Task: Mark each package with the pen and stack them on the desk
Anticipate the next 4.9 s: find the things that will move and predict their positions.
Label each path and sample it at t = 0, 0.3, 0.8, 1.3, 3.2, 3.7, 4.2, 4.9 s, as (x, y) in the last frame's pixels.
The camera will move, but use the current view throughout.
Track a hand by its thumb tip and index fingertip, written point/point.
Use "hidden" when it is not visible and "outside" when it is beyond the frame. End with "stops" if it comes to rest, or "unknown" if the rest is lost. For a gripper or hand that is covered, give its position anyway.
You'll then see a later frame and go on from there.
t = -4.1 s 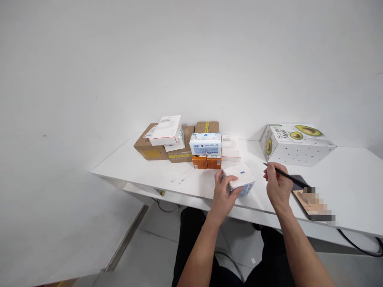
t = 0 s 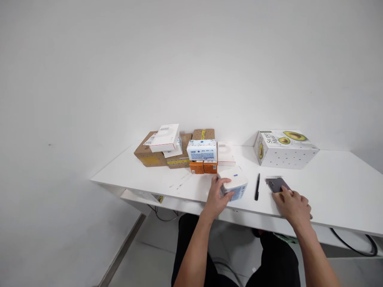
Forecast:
white and blue tissue pack: (233, 183) (240, 193) (291, 147) (291, 132) stops
black pen: (257, 187) (257, 187) (257, 187) (257, 187) (257, 187) (258, 186) (269, 193) (274, 198)
flat white power bank box: (226, 154) (226, 154) (226, 154) (226, 154) (230, 188) (229, 187) (229, 187) (241, 189)
left hand: (233, 193)/(229, 182) (230, 187)/(223, 178) (228, 188)/(227, 183) (226, 192)/(229, 187) unknown
right hand: (276, 193)/(282, 188) (258, 203)/(256, 185) (296, 156)/(295, 154) (248, 160)/(247, 158) (247, 197)/(248, 191) (263, 191)/(256, 184) (266, 193)/(266, 192) (263, 193)/(267, 190)

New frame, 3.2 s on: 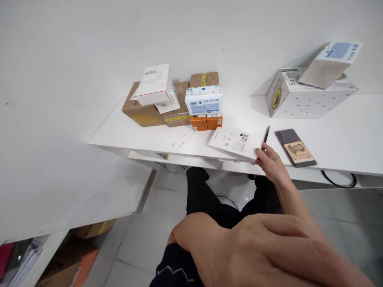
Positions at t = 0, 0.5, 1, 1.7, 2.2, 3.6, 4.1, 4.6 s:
black pen: (266, 138) (265, 138) (278, 144) (286, 148) (287, 137) (279, 140) (292, 160) (290, 148)
flat white power bank box: (236, 141) (235, 140) (235, 140) (249, 141) (249, 144) (248, 138) (252, 139) (250, 141)
right hand: (255, 148)/(255, 143) (270, 143)/(262, 137) (274, 144)/(273, 143) (272, 144)/(277, 140) (281, 131)/(277, 129) (279, 124)/(277, 121) (293, 139)/(287, 135) (274, 130)/(261, 135)

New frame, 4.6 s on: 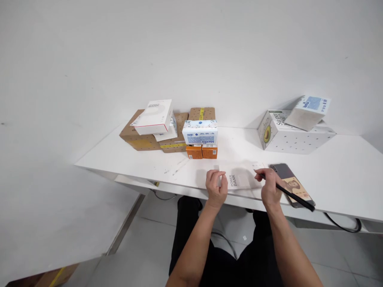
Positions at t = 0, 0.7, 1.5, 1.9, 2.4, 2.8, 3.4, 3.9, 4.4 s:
black pen: (287, 191) (252, 170) (251, 169) (259, 172) (279, 187) (262, 177) stops
flat white power bank box: (246, 179) (244, 176) (244, 175) (243, 176) (242, 175) (235, 176) stops
left hand: (222, 177)/(226, 174) (224, 175)/(227, 173) (224, 176)/(227, 172) (224, 176)/(227, 173) (219, 174)/(216, 164) (212, 172)/(210, 164) (213, 171)/(211, 165) (214, 175)/(211, 164) (214, 176)/(212, 165)
right hand: (269, 169)/(256, 172) (239, 162)/(238, 170) (239, 161)/(238, 170) (251, 160)/(245, 167) (270, 173)/(268, 171) (266, 176)/(258, 166) (277, 182)/(273, 172) (280, 182)/(289, 177) (292, 188)/(306, 182)

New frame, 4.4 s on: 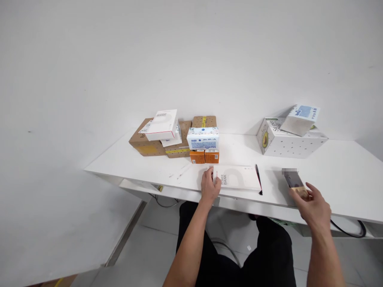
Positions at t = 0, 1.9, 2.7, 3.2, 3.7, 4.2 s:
smartphone with picture on its case: (297, 186) (230, 189) (231, 189) (270, 189) (286, 183) (291, 190)
right hand: (291, 190)/(304, 184) (236, 181)/(222, 179) (237, 181)/(221, 177) (277, 182)/(266, 178) (277, 184)/(284, 178) (246, 190)/(243, 169)

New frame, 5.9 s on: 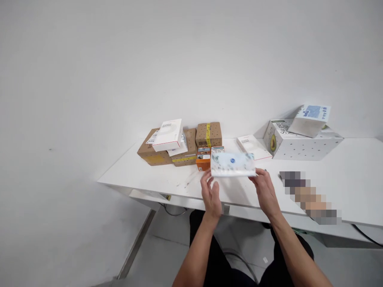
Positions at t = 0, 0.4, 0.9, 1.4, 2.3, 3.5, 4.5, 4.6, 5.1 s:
white and blue tissue pack: (233, 163) (245, 194) (238, 187) (247, 186) (244, 185) (247, 190) (241, 185) stops
left hand: (213, 180)/(211, 173) (221, 197)/(226, 192) (235, 201)/(236, 188) (241, 198)/(235, 181) (225, 188)/(230, 186) (232, 199)/(233, 182) (242, 196)/(222, 170) (243, 196)/(222, 168) (250, 194)/(227, 167)

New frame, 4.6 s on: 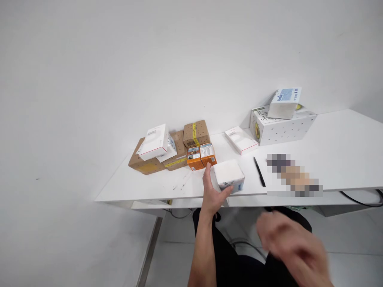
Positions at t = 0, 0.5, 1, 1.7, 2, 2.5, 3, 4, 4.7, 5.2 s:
black pen: (259, 171) (259, 171) (259, 171) (261, 175) (275, 167) (250, 162) (243, 162) (239, 163) (261, 171) (255, 173)
left hand: (231, 187)/(209, 165) (237, 184)/(213, 163) (236, 183)/(217, 168) (233, 182)/(226, 175) stops

